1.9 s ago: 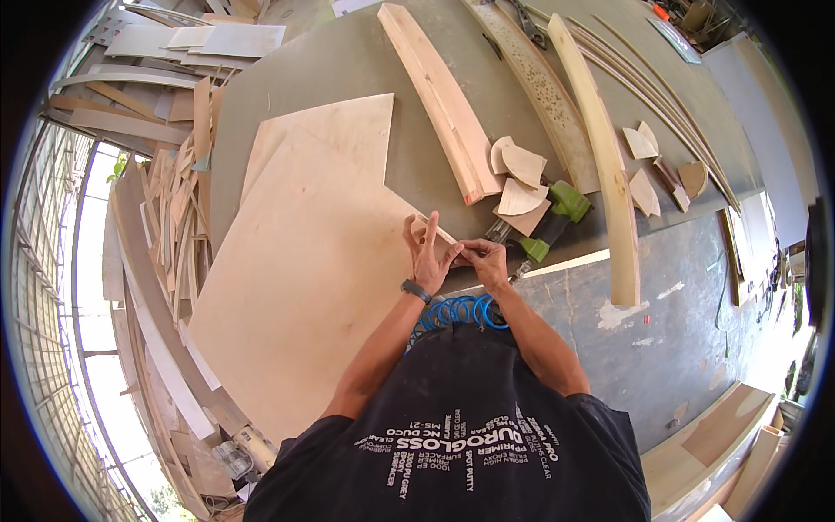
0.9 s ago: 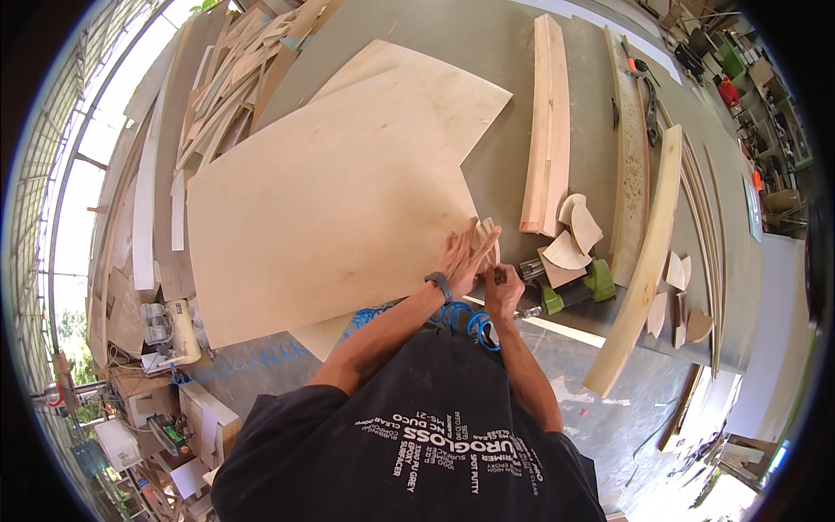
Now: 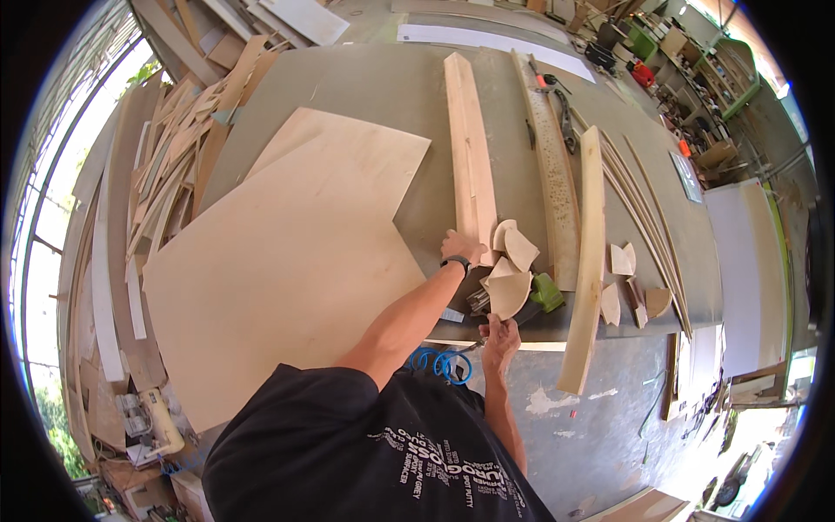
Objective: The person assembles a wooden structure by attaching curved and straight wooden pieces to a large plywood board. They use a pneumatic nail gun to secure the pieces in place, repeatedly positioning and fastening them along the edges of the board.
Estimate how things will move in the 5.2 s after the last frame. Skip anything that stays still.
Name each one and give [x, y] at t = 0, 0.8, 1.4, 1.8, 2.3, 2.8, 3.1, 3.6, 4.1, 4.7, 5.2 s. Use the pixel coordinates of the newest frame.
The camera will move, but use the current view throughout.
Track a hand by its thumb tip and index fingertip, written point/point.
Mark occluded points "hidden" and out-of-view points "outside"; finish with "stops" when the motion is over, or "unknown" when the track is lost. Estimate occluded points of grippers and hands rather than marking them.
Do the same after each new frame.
long L-shaped wooden channel with white inner faces: [470, 150] [450, 158] [454, 156] [451, 153] [455, 143] [452, 147] [420, 160] [383, 172] [409, 158] [456, 132] [503, 149]
quarter-circle plywood piece: [508, 294] [453, 224] [464, 217] [498, 182] [453, 195] [446, 200] [477, 188] [442, 231] [468, 222] [538, 162] [560, 226]
left hand: [485, 248]/[447, 238] [407, 213]/[418, 223] [406, 207]/[418, 215] [407, 204]/[420, 211] [403, 200]/[420, 206] [402, 208]/[423, 212] [380, 223]/[431, 225] [353, 250]/[385, 240] [380, 201]/[415, 188] [454, 176]/[489, 170] [536, 204]/[564, 204]
right hand: [493, 315]/[492, 318] [490, 229]/[486, 215] [499, 220]/[497, 205] [508, 211]/[503, 198] [471, 224]/[462, 220] [469, 223]/[462, 222] [487, 221]/[477, 222] [449, 254]/[443, 253] [475, 248]/[469, 243] [549, 222]/[553, 197] [526, 261]/[540, 261]

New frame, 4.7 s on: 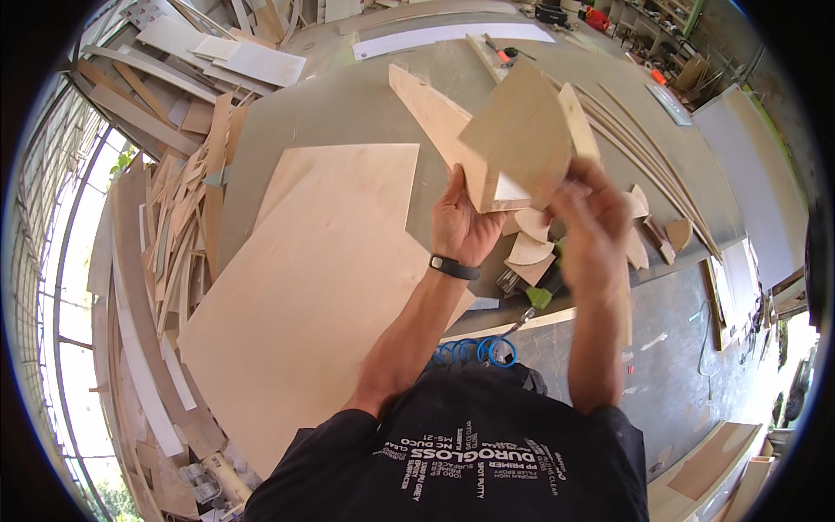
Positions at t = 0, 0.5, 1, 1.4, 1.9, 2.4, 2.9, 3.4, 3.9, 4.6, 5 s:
long L-shaped wooden channel with white inner faces: [441, 128] [489, 131] [500, 134] [498, 135] [498, 136] [502, 141] [500, 142] [486, 152] [427, 186] [410, 201] [411, 199]
quarter-circle plywood piece: [522, 130] [562, 185] [545, 193] [548, 193] [550, 199] [546, 203] [540, 205] [491, 210] [379, 268] [381, 308] [388, 304]
left hand: [451, 169]/[481, 153] [535, 173]/[562, 165] [533, 194]/[569, 198] [530, 192]/[555, 206] [540, 194]/[558, 210] [538, 166]/[568, 198] [538, 165]/[559, 194] [483, 164]/[515, 185] [359, 235]/[392, 236] [380, 298]/[406, 277] [389, 294]/[418, 270]
right hand: [550, 182]/[547, 159] [541, 227]/[554, 223] [516, 228]/[522, 228] [515, 226]/[523, 226] [518, 229]/[526, 227] [515, 229]/[522, 235] [509, 236]/[521, 237] [539, 507]/outside [514, 513]/outside [520, 347]/[514, 342] [517, 381]/[520, 384]

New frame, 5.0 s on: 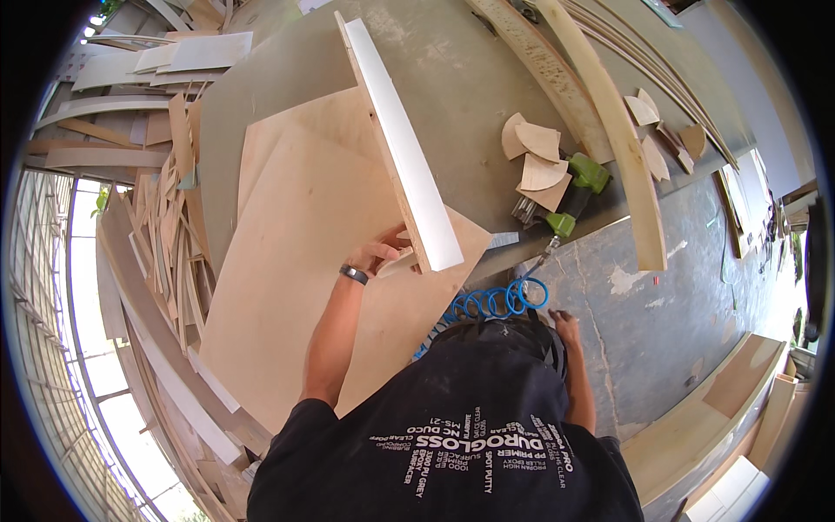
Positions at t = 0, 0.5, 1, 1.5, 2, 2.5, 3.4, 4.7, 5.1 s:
long L-shaped wooden channel with white inner faces: [395, 141] [395, 141] [411, 133] [437, 123] [452, 123] [452, 123] [452, 123] [452, 123] [443, 115]
quarter-circle plywood piece: [397, 264] [393, 269] [403, 271] [434, 252] [412, 250] [475, 229] [454, 277] [424, 270] [434, 230]
long pale wooden plank: [624, 130] [624, 130] [629, 121] [631, 105] [602, 83] stops
left hand: [395, 255]/[422, 217] [393, 260]/[413, 227] [384, 255]/[404, 239] [413, 225]/[442, 224] [366, 239]/[416, 214] [429, 212]/[483, 195] [407, 263]/[455, 242] [429, 264]/[422, 251] [444, 233]/[439, 227]
right hand: [549, 311]/[553, 313] [617, 292]/[620, 291] [651, 242]/[662, 248] [665, 213]/[674, 216] [650, 199]/[667, 199] [609, 283]/[605, 284] [580, 286]/[575, 283] [578, 269]/[579, 265] [461, 216]/[475, 205]

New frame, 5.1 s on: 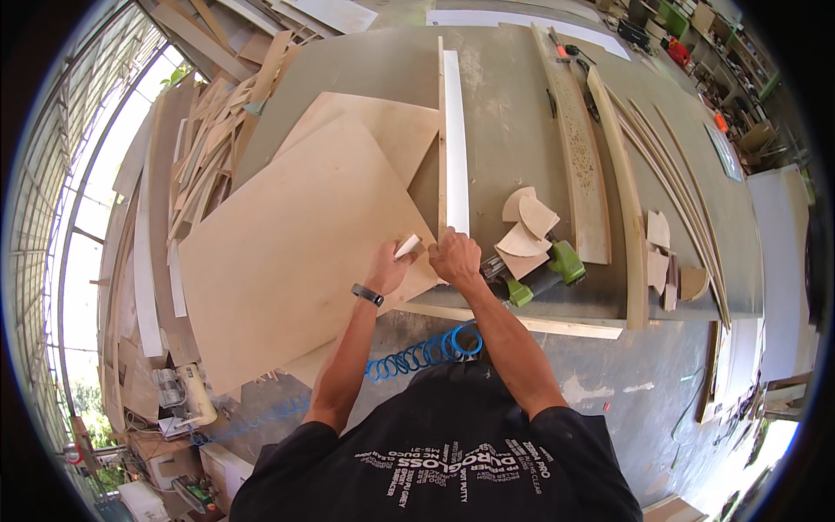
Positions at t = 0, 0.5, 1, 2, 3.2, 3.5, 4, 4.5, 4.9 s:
long L-shaped wooden channel with white inner faces: [453, 154] [473, 115] [464, 99] [477, 101] stops
quarter-circle plywood piece: [407, 245] [443, 201] [442, 194] [465, 192] [463, 197] stops
left hand: [413, 252]/[413, 246] [442, 208]/[444, 203] [440, 199]/[438, 191] [470, 201]/[467, 192] stops
right hand: [433, 245]/[450, 242] [470, 190]/[481, 188] [455, 162]/[469, 159] [480, 207]/[476, 181] [480, 211]/[472, 183] stops

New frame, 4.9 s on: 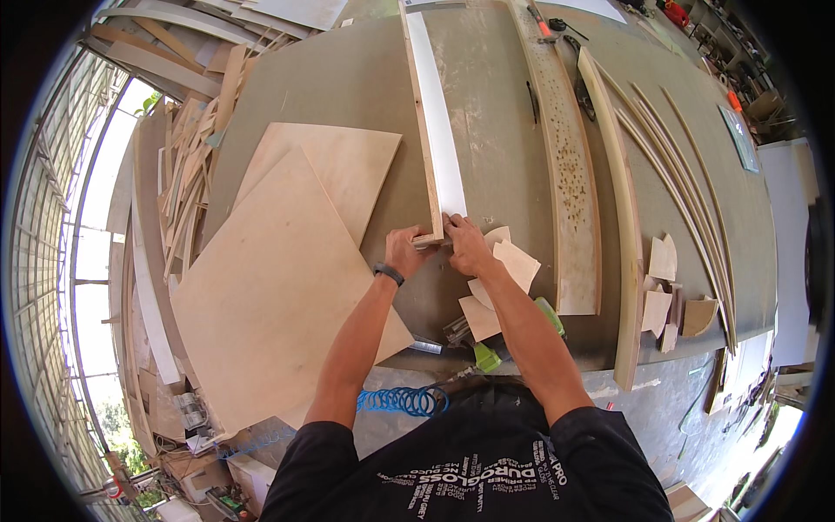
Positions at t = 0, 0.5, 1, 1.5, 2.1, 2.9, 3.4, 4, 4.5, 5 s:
quarter-circle plywood piece: [427, 240] [426, 241] [426, 239] [425, 242] [427, 239] [427, 240] [426, 239] [428, 239] [432, 236] [394, 235]
quarter-circle plywood piece: [522, 265] [522, 265] [522, 265] [522, 265] [512, 257] [452, 241] [450, 238] [507, 235] [523, 242] [523, 242]
left hand: [436, 247]/[431, 238] [436, 246]/[430, 239] [436, 247]/[429, 239] [436, 246]/[428, 238] [437, 246]/[428, 237] [436, 246]/[431, 238] [435, 245]/[432, 236] [437, 245]/[429, 236] [441, 245]/[433, 235] [406, 236]/[403, 233]
right hand: [454, 253]/[446, 224] [456, 256]/[445, 218] [453, 256]/[444, 218] [455, 245]/[453, 220] [506, 279]/[520, 246] [452, 267]/[452, 229] [450, 264]/[453, 227] [487, 240]/[509, 215] [425, 200]/[447, 199] [459, 179]/[474, 174]

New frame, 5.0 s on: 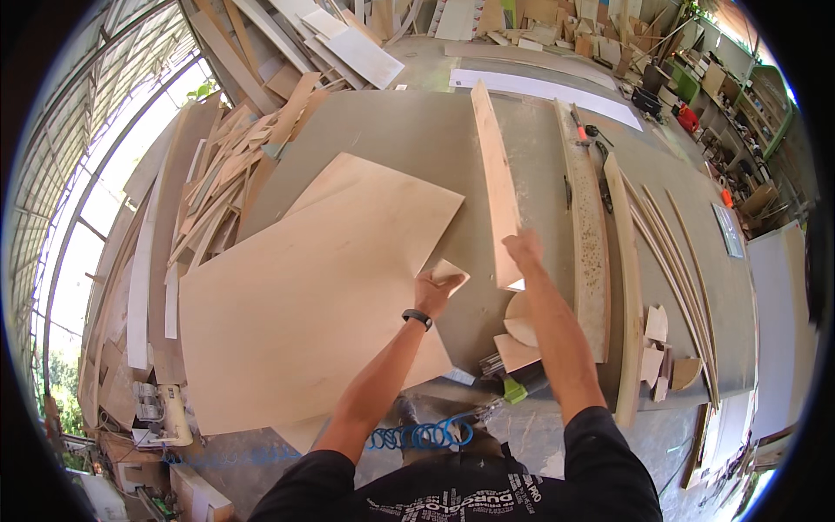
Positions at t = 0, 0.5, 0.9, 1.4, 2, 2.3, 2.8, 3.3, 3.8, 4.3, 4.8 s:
long L-shaped wooden channel with white inner faces: [500, 183] [351, 192] [269, 318] [265, 353] [250, 346] [256, 351] [258, 346] [263, 345] [264, 348] [267, 353] [272, 358]
quarter-circle plywood piece: [450, 275] [265, 401] [264, 426] [242, 418] [228, 384] [229, 386] [218, 363] [241, 371] [374, 387] stops
large plywood sheet: [311, 316] [309, 320] [306, 318] [299, 316] [298, 299] [299, 300] [295, 294] stops
left hand: [462, 277]/[457, 276] [267, 395]/[266, 394] [246, 421]/[252, 414] [224, 408]/[227, 400] [216, 372]/[224, 366] [215, 373]/[222, 367] [207, 350]/[215, 354] [245, 367]/[246, 372] [373, 391]/[367, 384] stops
right hand: [507, 242]/[517, 241] [454, 297]/[470, 294] [384, 347]/[395, 339] [376, 366]/[385, 360] [349, 361]/[356, 354] [362, 370]/[369, 362] [387, 382]/[377, 370] [393, 383]/[380, 370] [398, 369]/[378, 365] [391, 370]/[374, 368] [389, 374]/[375, 374]

